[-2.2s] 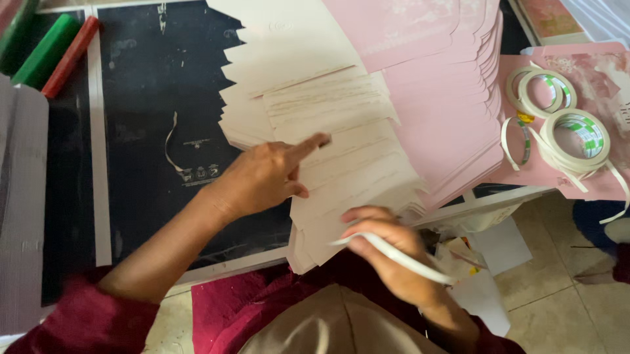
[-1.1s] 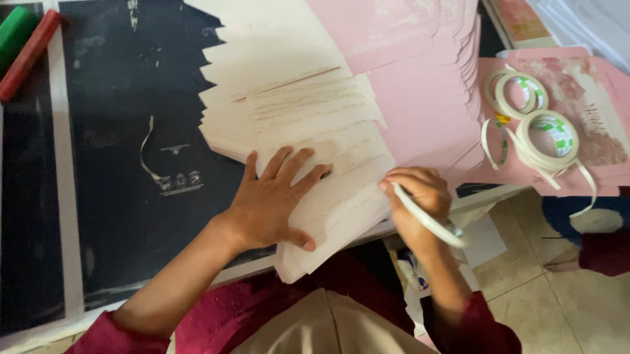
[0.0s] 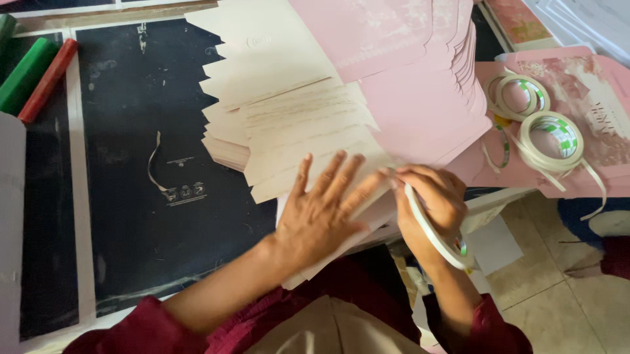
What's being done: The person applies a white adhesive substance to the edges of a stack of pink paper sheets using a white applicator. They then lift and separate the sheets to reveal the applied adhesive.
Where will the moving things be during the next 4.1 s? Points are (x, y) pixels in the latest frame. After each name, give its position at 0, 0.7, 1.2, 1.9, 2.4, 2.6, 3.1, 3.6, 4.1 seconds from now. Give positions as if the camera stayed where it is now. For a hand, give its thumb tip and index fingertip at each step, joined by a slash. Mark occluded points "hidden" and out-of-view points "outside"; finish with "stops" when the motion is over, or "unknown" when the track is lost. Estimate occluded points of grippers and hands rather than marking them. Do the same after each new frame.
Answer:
white double-sided tape roll: (436, 229) (429, 215) (382, 259) (458, 202) (432, 227) (471, 196) (420, 244) (371, 256) (434, 214)
left hand: (363, 239)/(386, 179) (361, 198)/(369, 167) (325, 260)/(344, 186) (319, 276)/(341, 192) (370, 259)/(377, 191) (351, 215)/(365, 182) (342, 210)/(368, 188) (308, 251)/(328, 174) (306, 265)/(328, 181)
right hand: (392, 182)/(396, 183) (391, 182)/(387, 180) (336, 244)/(335, 248) (405, 198)/(395, 202) (388, 193)/(390, 199) (416, 178)/(415, 169) (369, 233)/(360, 233) (321, 247)/(313, 247) (364, 197)/(366, 198)

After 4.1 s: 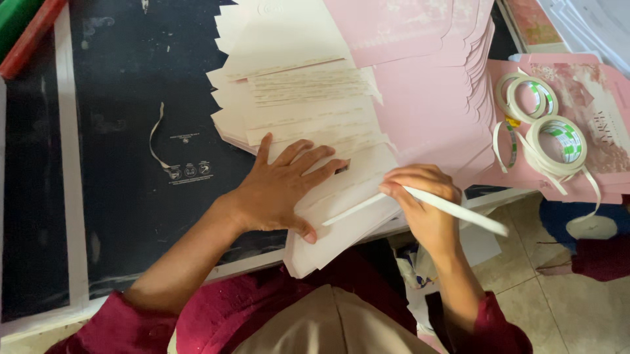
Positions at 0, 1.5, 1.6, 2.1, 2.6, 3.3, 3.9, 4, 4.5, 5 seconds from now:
white double-sided tape roll: (456, 209) (404, 273) (396, 274) (490, 226) (449, 232) (444, 205) (448, 193) (435, 210) (379, 254) (448, 196)
left hand: (320, 253)/(344, 168) (353, 208)/(382, 193) (348, 230)/(370, 197) (339, 278)/(360, 196) (380, 268)/(387, 189) (376, 201)/(389, 143) (366, 188)/(377, 163) (372, 184)/(382, 160) (319, 244)/(349, 168) (322, 245)/(350, 168)
right hand: (384, 187)/(385, 188) (347, 281)/(347, 262) (342, 280)/(336, 266) (418, 219)/(409, 218) (412, 186)/(413, 191) (407, 178)/(422, 155) (415, 162)/(408, 152) (401, 179)/(396, 167) (323, 244)/(321, 226) (383, 185)/(386, 182)

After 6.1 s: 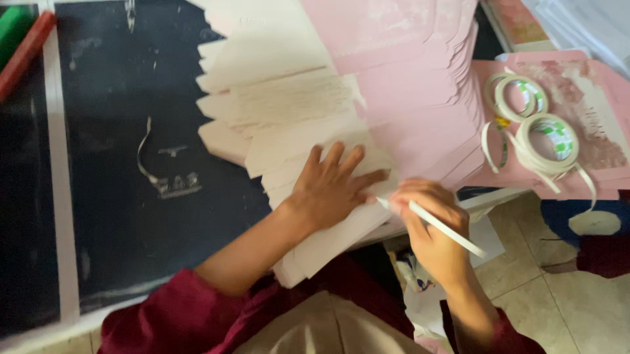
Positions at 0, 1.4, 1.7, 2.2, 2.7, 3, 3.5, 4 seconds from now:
white double-sided tape roll: (446, 229) (448, 215) (448, 216) (474, 189) (424, 229) (435, 215) (382, 282) (463, 223)
fanned pink and white paper sheets: (358, 141) (358, 141) (358, 141) (367, 129) stops
left hand: (374, 206)/(384, 181) (327, 283)/(354, 196) (328, 285)/(353, 196) (358, 224)/(373, 178) (364, 201)/(377, 184) (370, 199)/(378, 178) (333, 277)/(349, 189) (328, 286)/(343, 190)
right hand: (398, 205)/(393, 207) (393, 206)/(398, 204) (398, 195)/(402, 198) (423, 173)/(418, 165) (391, 205)/(390, 190) (401, 185)/(401, 176) (333, 272)/(328, 275) (391, 219)/(390, 218)

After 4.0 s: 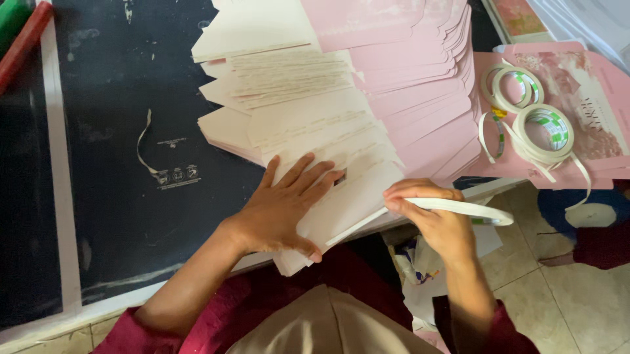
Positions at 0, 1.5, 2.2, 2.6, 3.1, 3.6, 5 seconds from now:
white double-sided tape roll: (460, 208) (426, 244) (461, 218) (438, 224) (434, 218) (386, 273) (431, 237)
left hand: (327, 273)/(342, 179) (327, 204)/(357, 173) (329, 271)/(341, 182) (340, 271)/(356, 183) (366, 206)/(376, 173) (334, 270)/(352, 188) (365, 202)/(375, 173)
right hand: (389, 207)/(388, 206) (359, 244)/(366, 246) (397, 208)/(399, 201) (398, 185)/(398, 189) (394, 183)/(395, 179) (340, 247)/(334, 248) (388, 199)/(387, 203)

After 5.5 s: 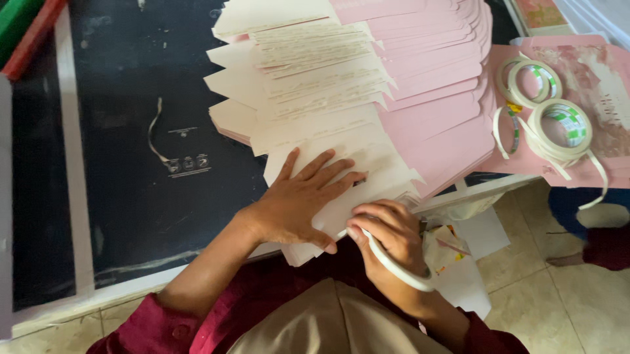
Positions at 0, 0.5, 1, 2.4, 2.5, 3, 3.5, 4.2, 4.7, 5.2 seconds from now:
white double-sided tape roll: (398, 262) (445, 217) (458, 211) (450, 225) (464, 229) (444, 237) (380, 268) (448, 231) (440, 229) (381, 274)
left hand: (343, 263)/(363, 181) (343, 262)/(361, 180) (371, 210)/(382, 174) (336, 267)/(364, 186) (377, 255)/(397, 187) (371, 205)/(381, 176) (321, 269)/(346, 186) (354, 266)/(369, 181) (370, 208)/(384, 180) (326, 266)/(353, 184)
right hand: (352, 229)/(352, 230) (408, 179)/(407, 177) (419, 171)/(417, 166) (411, 185)/(410, 187) (427, 180)/(424, 183) (404, 196)/(400, 197) (332, 251)/(333, 242) (413, 185)/(406, 188) (402, 189)/(400, 189) (328, 248)/(325, 246)

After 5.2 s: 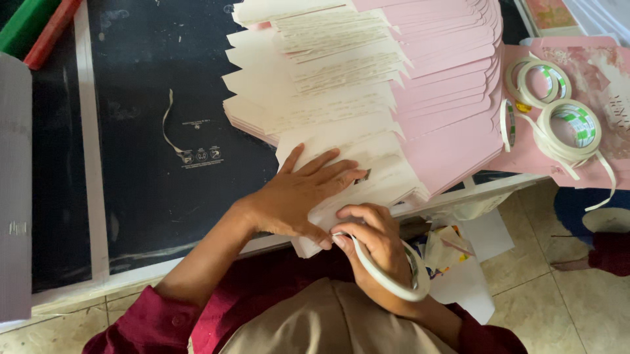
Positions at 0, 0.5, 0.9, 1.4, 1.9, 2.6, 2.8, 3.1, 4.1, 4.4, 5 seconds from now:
white double-sided tape roll: (391, 266) (446, 227) (482, 211) (455, 242) (443, 230) (457, 230) (459, 218) (472, 224) (397, 263) (463, 224) (487, 209)
left hand: (336, 258)/(364, 179) (334, 260)/(365, 183) (375, 224)/(393, 161) (385, 201)/(396, 173) (319, 201)/(339, 132) (333, 260)/(350, 175) (335, 261)/(351, 177) (388, 239)/(403, 178) (334, 264)/(364, 182) (333, 265)/(363, 183) (371, 219)/(402, 170)
right hand: (340, 240)/(336, 238) (400, 190)/(401, 193) (429, 173)/(445, 151) (412, 203)/(412, 204) (397, 213)/(386, 219) (400, 209)/(400, 207) (411, 189)/(411, 190) (440, 176)/(436, 179) (348, 237)/(345, 233) (398, 206)/(402, 204) (443, 169)/(449, 159)

